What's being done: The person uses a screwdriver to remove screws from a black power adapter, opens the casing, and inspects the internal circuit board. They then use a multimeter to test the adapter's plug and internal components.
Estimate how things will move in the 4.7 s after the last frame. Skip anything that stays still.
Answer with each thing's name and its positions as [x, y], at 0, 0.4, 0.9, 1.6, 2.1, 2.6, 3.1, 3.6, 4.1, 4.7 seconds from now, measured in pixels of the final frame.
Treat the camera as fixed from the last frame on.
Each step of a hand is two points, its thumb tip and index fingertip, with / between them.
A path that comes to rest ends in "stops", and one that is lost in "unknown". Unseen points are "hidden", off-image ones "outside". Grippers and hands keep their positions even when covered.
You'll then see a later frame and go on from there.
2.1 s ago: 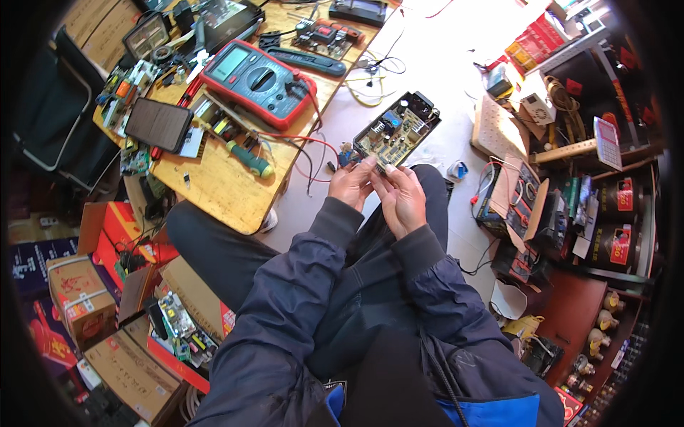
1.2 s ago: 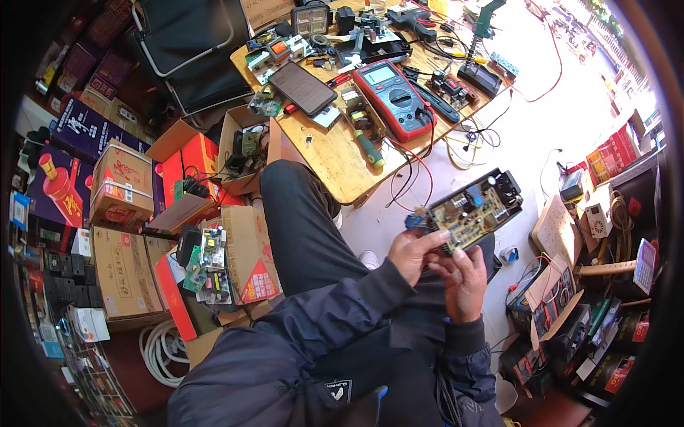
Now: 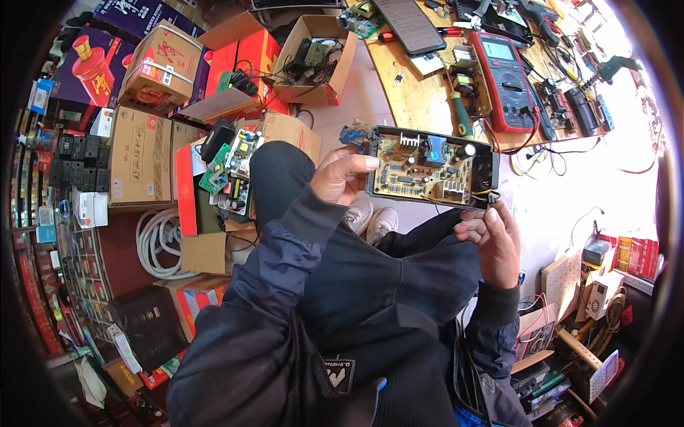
open black power adapter with circuit board: [432, 168] [435, 157] [442, 140] [441, 144] [435, 144] stops
left hand: [368, 161]/[387, 148] [374, 132]/[391, 127] [378, 112]/[393, 110] [343, 117]/[354, 116] [363, 105]/[372, 99] [361, 101]/[370, 94] [359, 105]/[371, 93] [358, 107]/[374, 91] [308, 88]/[330, 77] [306, 120]/[319, 108]
right hand: [491, 209]/[480, 201] [485, 199]/[474, 193] [491, 183]/[480, 182] [453, 202]/[438, 200] [435, 175]/[419, 177] [428, 181]/[423, 179] [400, 207]/[400, 204] [388, 199]/[389, 197] [365, 182]/[382, 157] [364, 210]/[363, 206]

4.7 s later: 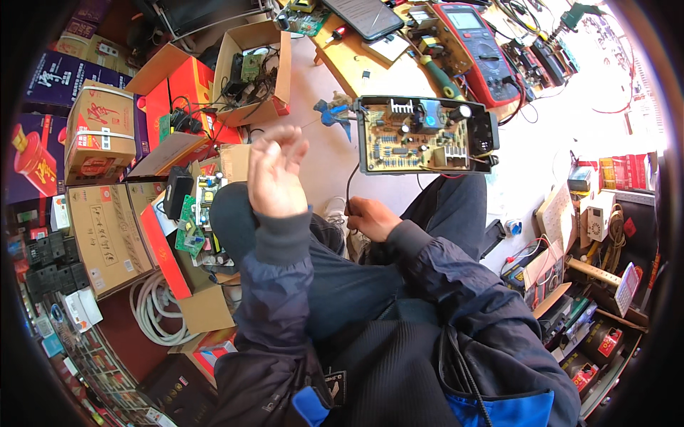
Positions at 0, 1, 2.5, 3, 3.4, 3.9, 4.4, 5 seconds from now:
adapter's black plug on cord: hidden [398, 236] [346, 219] [353, 208] [358, 204] [356, 205] [357, 200] [349, 201]
left hand: [269, 149]/[279, 130] [302, 197]/[325, 183] [322, 206]/[353, 221] [335, 200]/[355, 204] [341, 200]/[355, 199] [338, 203]/[351, 197] [344, 198]/[352, 194] [339, 198]/[344, 193]
right hand: [352, 218]/[350, 213] [409, 238]/[385, 221] [423, 236]/[433, 231] [517, 182]/[526, 175] [519, 172]/[529, 156] [514, 183]/[519, 172] [528, 188]/[533, 180] [515, 201]/[519, 194]

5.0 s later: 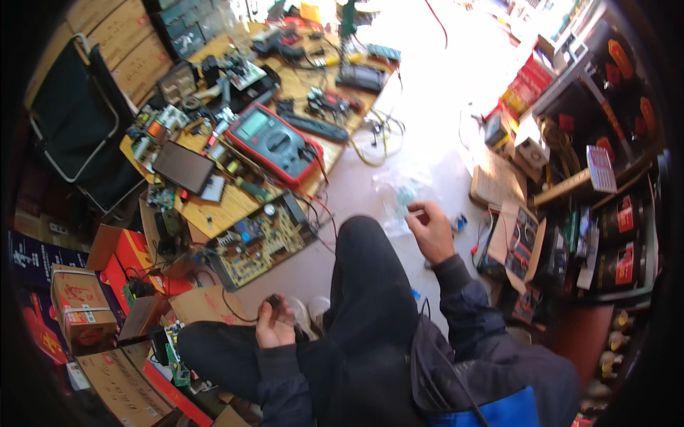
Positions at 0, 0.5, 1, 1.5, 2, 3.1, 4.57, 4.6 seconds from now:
adapter's black plug on cord: [274, 302] [264, 301] [264, 304] [271, 302] [275, 302] [286, 300] [297, 309] [298, 312]
left hand: [264, 304]/[267, 298] [252, 305]/[263, 296] [253, 306]/[262, 299] [261, 304]/[265, 299] [266, 305]/[271, 298] [274, 305]/[281, 293] [279, 315]/[294, 303] [280, 317]/[296, 304]
right hand: [409, 219]/[411, 209] [414, 266]/[419, 261] [400, 319]/[403, 316] [400, 219]/[398, 218] [344, 192]/[344, 189] [409, 184]/[411, 160] [440, 108]/[435, 83] [452, 112]/[450, 86]

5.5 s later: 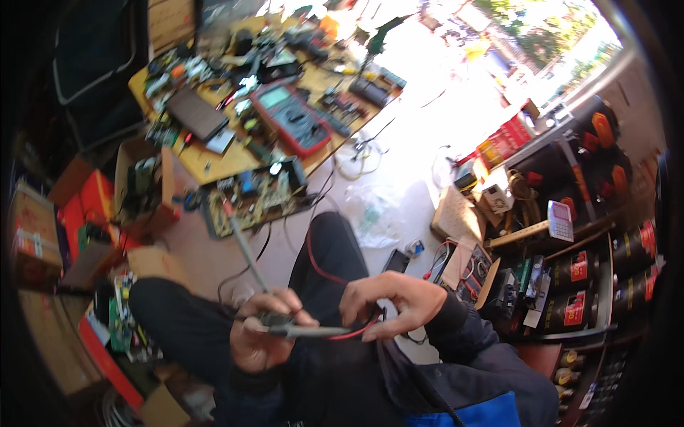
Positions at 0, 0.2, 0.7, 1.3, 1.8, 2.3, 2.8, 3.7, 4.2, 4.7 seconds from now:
adapter's black plug on cord: [275, 319] [303, 324] [324, 337] [237, 286] [246, 288] [249, 295] [231, 293] [211, 279] stops
red-tipped multimeter probe: [244, 246] [256, 251] [298, 263] [300, 287] [289, 293] [289, 299] [285, 299] [260, 284] stops
black-tipped multimeter probe: [305, 331] [326, 322] [347, 245] [316, 287] [306, 299] [295, 308] [297, 252] [265, 199] [252, 187] [249, 186]
left hand: [237, 325]/[282, 309] [289, 334]/[310, 312] [324, 349]/[327, 330] [209, 292]/[233, 278] [219, 293]/[241, 280] [227, 294]/[246, 284] [202, 293]/[228, 282] [188, 279]/[209, 268] [191, 281]/[211, 272] [193, 282]/[211, 271]
right hand: [367, 340]/[352, 326] [345, 357]/[315, 310] [326, 268]/[300, 247] [309, 312]/[282, 270] [311, 306]/[278, 283] [311, 308]/[286, 288] [312, 280]/[296, 242] [257, 203]/[248, 190] [234, 195]/[237, 190] [231, 195]/[233, 189]

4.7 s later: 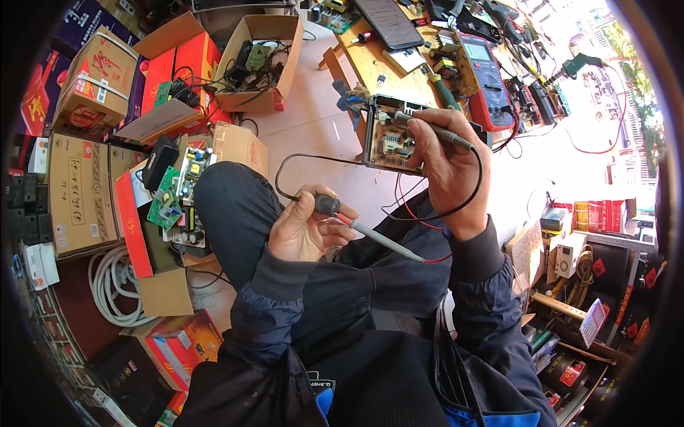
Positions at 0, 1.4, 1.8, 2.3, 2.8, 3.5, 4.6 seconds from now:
adapter's black plug on cord: [326, 205] [317, 132] [323, 122] [329, 116] [331, 122] [326, 124] [309, 122]
red-tipped multimeter probe: [379, 238] [376, 172] [375, 158] [374, 146] [375, 147] [378, 155] [381, 160]
black-tipped multimeter probe: [438, 130] [423, 135] [418, 134] [410, 150] [410, 152] [430, 132] [437, 171]
left hand: [298, 193]/[327, 192] [280, 116]/[321, 119] [292, 105]/[327, 115] [298, 100]/[331, 110] [300, 100]/[339, 109] [293, 106]/[334, 111] [269, 105]/[312, 111]
right hand: [414, 127]/[415, 122] [397, 135]/[406, 127] [388, 141]/[400, 125] [382, 159]/[391, 132] [383, 157]/[391, 132] [410, 127]/[408, 119] [404, 183]/[409, 160]

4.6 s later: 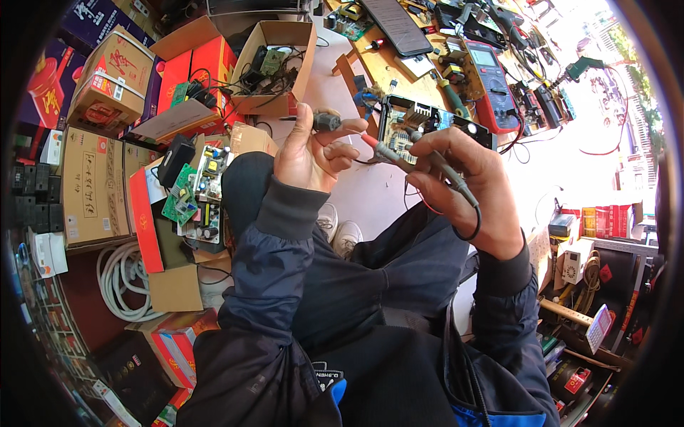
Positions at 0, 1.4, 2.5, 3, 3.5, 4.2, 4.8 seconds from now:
adapter's black plug on cord: [326, 122] [336, 132] [339, 136] [338, 136] [336, 138] [334, 132] [296, 123]
red-tipped multimeter probe: [393, 157] [391, 170] [394, 175] [392, 177] [387, 179] [378, 169] [388, 164]
black-tipped multimeter probe: [445, 168] [453, 143] [435, 131] [432, 135] [428, 136] [423, 175] [437, 181]
left hand: [288, 106]/[329, 112] [305, 112]/[346, 122] [310, 116]/[351, 120] [313, 117]/[348, 124] [310, 119]/[344, 127] [303, 113]/[342, 123] [273, 108]/[306, 112]
right hand: [415, 179]/[419, 157] [428, 136]/[422, 128] [414, 128]/[411, 121] [414, 133]/[410, 124] [411, 134]/[409, 123] [392, 202]/[405, 164] [414, 208]/[420, 173]

